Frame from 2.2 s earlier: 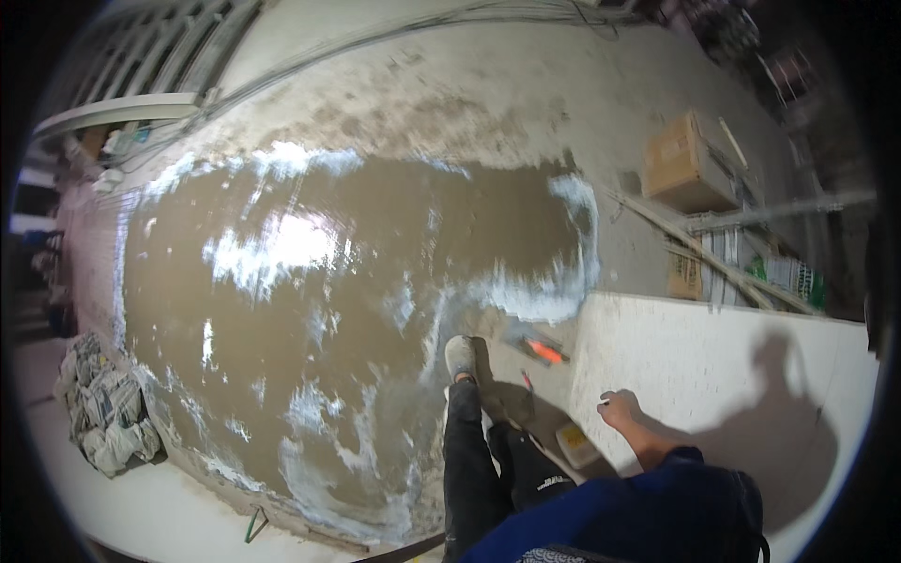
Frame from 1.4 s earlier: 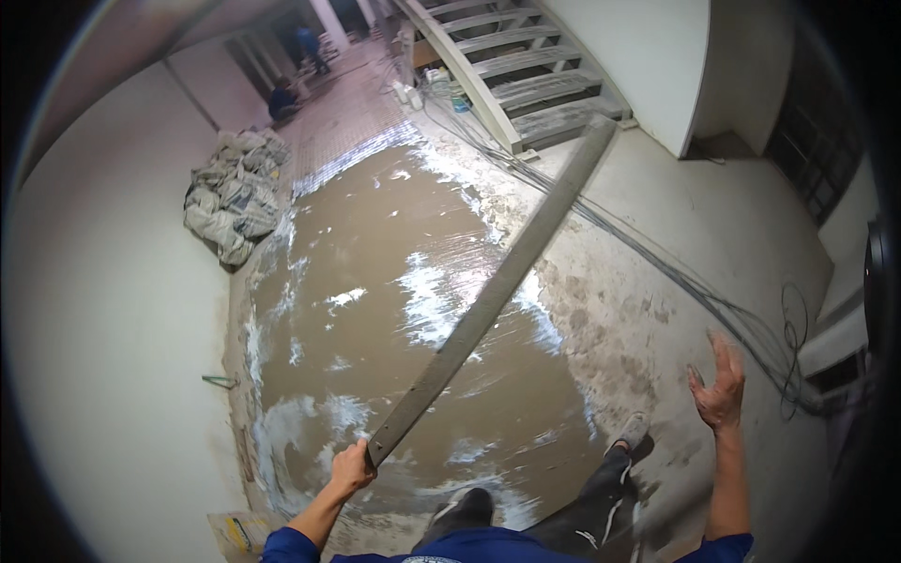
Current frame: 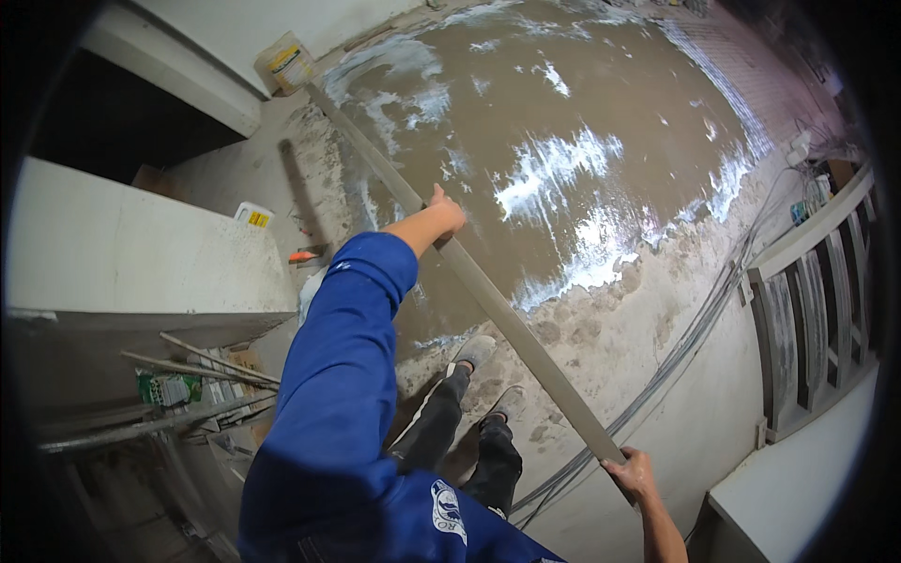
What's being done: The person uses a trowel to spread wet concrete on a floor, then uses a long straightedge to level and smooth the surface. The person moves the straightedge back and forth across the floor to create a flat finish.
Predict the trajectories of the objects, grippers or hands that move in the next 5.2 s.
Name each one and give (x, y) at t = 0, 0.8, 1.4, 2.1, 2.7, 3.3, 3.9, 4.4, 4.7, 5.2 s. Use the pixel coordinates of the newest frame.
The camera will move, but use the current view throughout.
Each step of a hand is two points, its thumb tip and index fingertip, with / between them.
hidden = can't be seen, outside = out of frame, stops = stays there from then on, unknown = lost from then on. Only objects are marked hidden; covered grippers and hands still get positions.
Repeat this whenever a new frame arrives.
long metal straightedge: (462, 263) (413, 239) (427, 308) (501, 260) (484, 270) (481, 311) (450, 292) (428, 289) stops
left hand: (441, 229)/(455, 225) (395, 260)/(389, 262) (434, 292)/(428, 290) (519, 290)/(519, 282) (522, 340)/(545, 318) (522, 341)/(522, 341) (482, 314)/(474, 319) (447, 301)/(438, 308) stops
right hand: (603, 465)/(617, 456) (506, 381)/(534, 386) (511, 475)/(541, 470) (566, 507)/(593, 479) (640, 519)/(683, 495) (640, 497)/(658, 470) (575, 437)/(583, 417) (513, 410)/(523, 392) (509, 403)/(517, 388) (500, 408)/(508, 396)

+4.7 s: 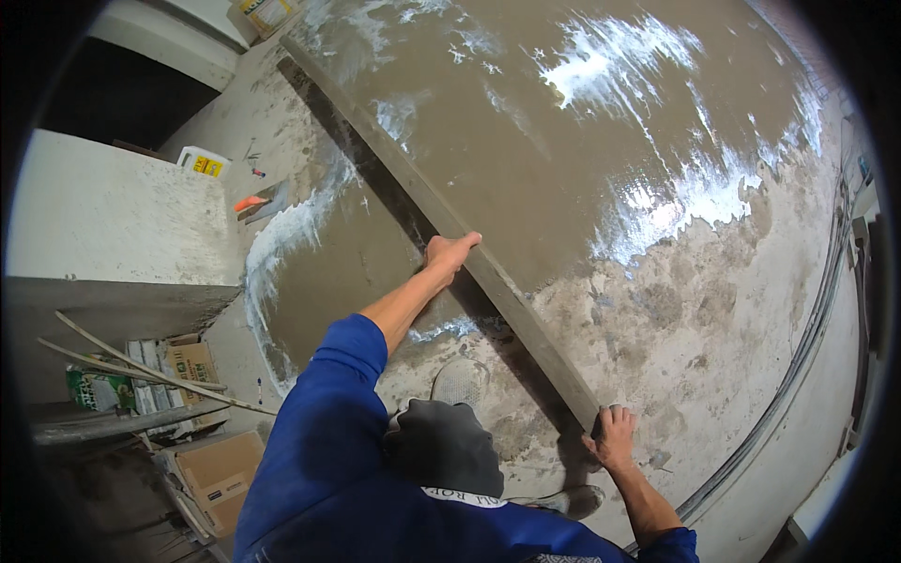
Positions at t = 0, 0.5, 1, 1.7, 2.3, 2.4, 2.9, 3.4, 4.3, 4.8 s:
long metal straightedge: (439, 215) (439, 226) (461, 210) (437, 190) (429, 204) (430, 206) (435, 227) (434, 249) (432, 253) (440, 264)
left hand: (476, 241)/(463, 258) (475, 253)/(456, 260) (499, 240)/(475, 246) (469, 210)/(444, 219) (462, 220)/(439, 229) (462, 225)/(439, 232) (468, 250)/(447, 261) (478, 286)/(458, 302) (484, 291)/(463, 304) (495, 307)/(476, 321)
right hand: (584, 441)/(601, 414) (566, 450)/(583, 428) (561, 447)/(581, 426) (542, 418)/(558, 399) (548, 423)/(564, 402) (550, 426)/(565, 404) (557, 446)/(573, 423) (576, 469)/(592, 445) (589, 468)/(605, 441) (594, 477)/(609, 450)

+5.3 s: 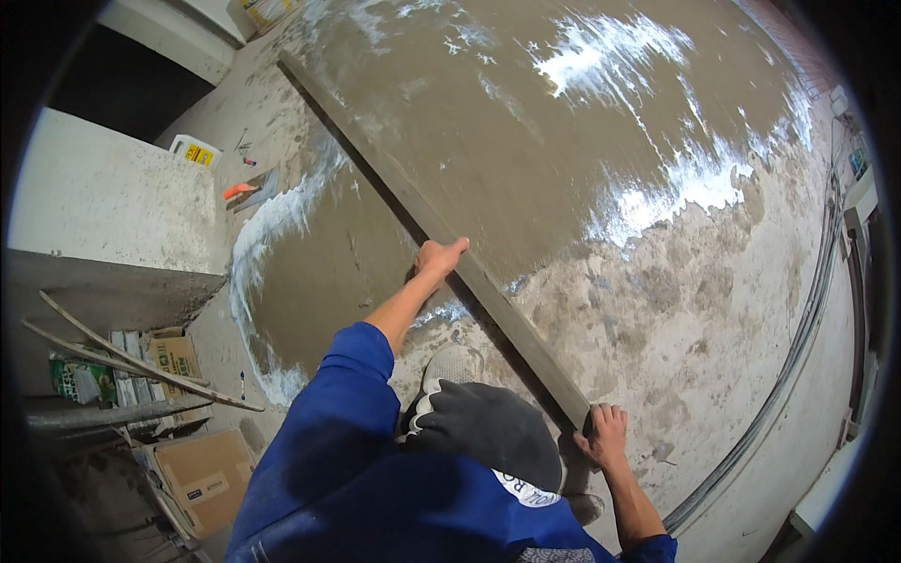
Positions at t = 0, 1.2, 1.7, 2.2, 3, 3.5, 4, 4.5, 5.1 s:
long metal straightedge: (427, 221) (425, 188) (423, 165) (426, 161) (426, 137) (422, 127) (426, 123) (445, 142) (473, 135)
left hand: (465, 244)/(441, 258) (477, 227)/(428, 211) (469, 192)/(420, 181) (482, 213)/(430, 193) (466, 172)/(420, 155) (463, 157)/(415, 144) (463, 150)/(415, 138) (461, 147)/(413, 131) (581, 302)/(545, 240)
right hand: (577, 439)/(592, 414) (567, 406)/(584, 384) (560, 375)/(578, 352) (558, 374)/(576, 354) (546, 328)/(564, 305) (535, 312)/(552, 289) (535, 305)/(555, 282) (550, 309)/(577, 280) (543, 312)/(556, 268)

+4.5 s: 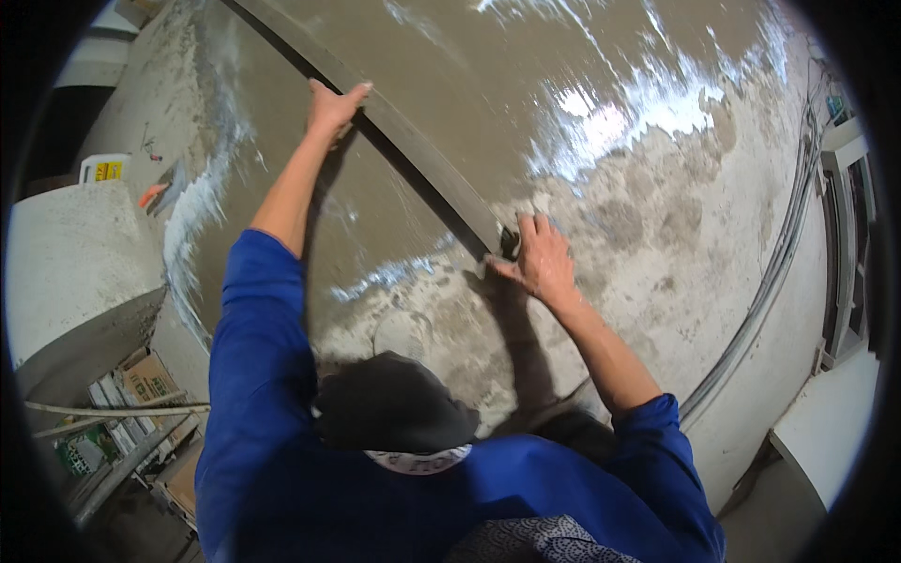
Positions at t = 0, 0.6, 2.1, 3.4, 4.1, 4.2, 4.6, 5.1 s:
long metal straightedge: (345, 87) (368, 83) (324, 57) (329, 52) (333, 41) (330, 36) (331, 33) (356, 53)
left hand: (368, 86)/(312, 79) (528, 267)/(476, 198) (380, 88)/(323, 80) (386, 86)/(328, 75) (389, 79)/(330, 68) (385, 73)/(327, 62) (382, 64)/(322, 53) (410, 90)/(347, 73)
right hand: (494, 259)/(523, 223) (487, 265)/(496, 214) (482, 245)/(490, 201) (484, 250)/(492, 212) (482, 238)/(493, 206) (475, 231)/(488, 200) (467, 217)/(479, 184) (498, 262)/(510, 227)

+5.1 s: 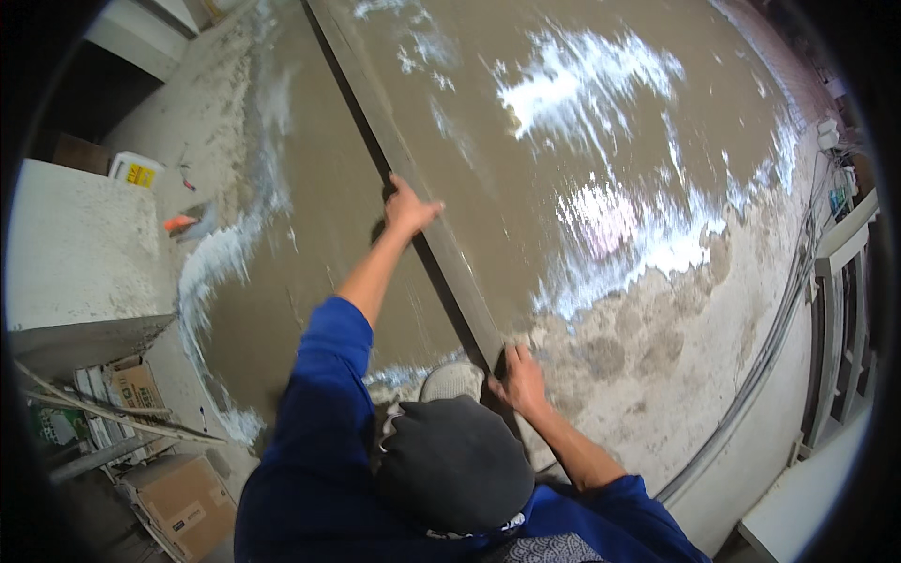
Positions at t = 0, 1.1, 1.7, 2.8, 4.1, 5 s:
long metal straightedge: (398, 162) (395, 126) (412, 133) (428, 136) (451, 125) (467, 112)
left hand: (441, 207)/(386, 174) (434, 172)/(385, 143) (452, 191)/(401, 157) (469, 196)/(417, 161) (486, 184)/(436, 148) (498, 173)/(449, 135)
right hand: (492, 380)/(507, 352) (481, 346)/(497, 319) (493, 366)/(511, 341) (503, 374)/(522, 350) (521, 362)/(539, 337) (529, 350)/(549, 328)

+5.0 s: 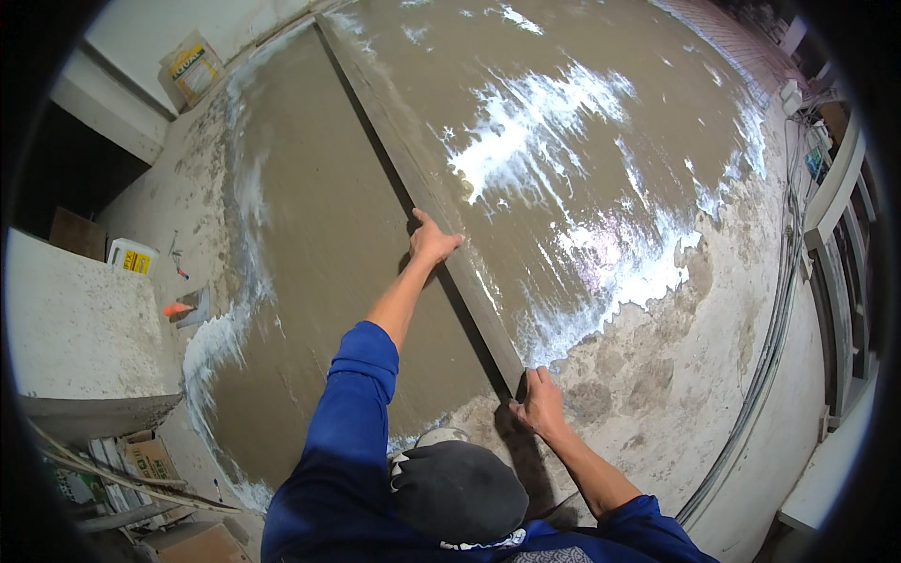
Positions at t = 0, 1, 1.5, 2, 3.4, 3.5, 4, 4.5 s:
long metal straightedge: (417, 189) (435, 161) (451, 183) (453, 207) (439, 168) (437, 166) (442, 156) (455, 148)
left hand: (460, 240)/(408, 210) (471, 206)/(421, 176) (479, 214)/(435, 184) (458, 248)/(412, 215) (487, 241)/(434, 220) (489, 243)/(437, 219) (491, 237)/(443, 211) (499, 221)/(450, 196)
right hand: (512, 406)/(528, 382) (513, 368)/(530, 347) (530, 381)/(559, 340) (558, 306)/(591, 268) (509, 375)/(528, 323) (510, 377)/(529, 324) (515, 354)/(532, 318) (528, 334)/(543, 306)

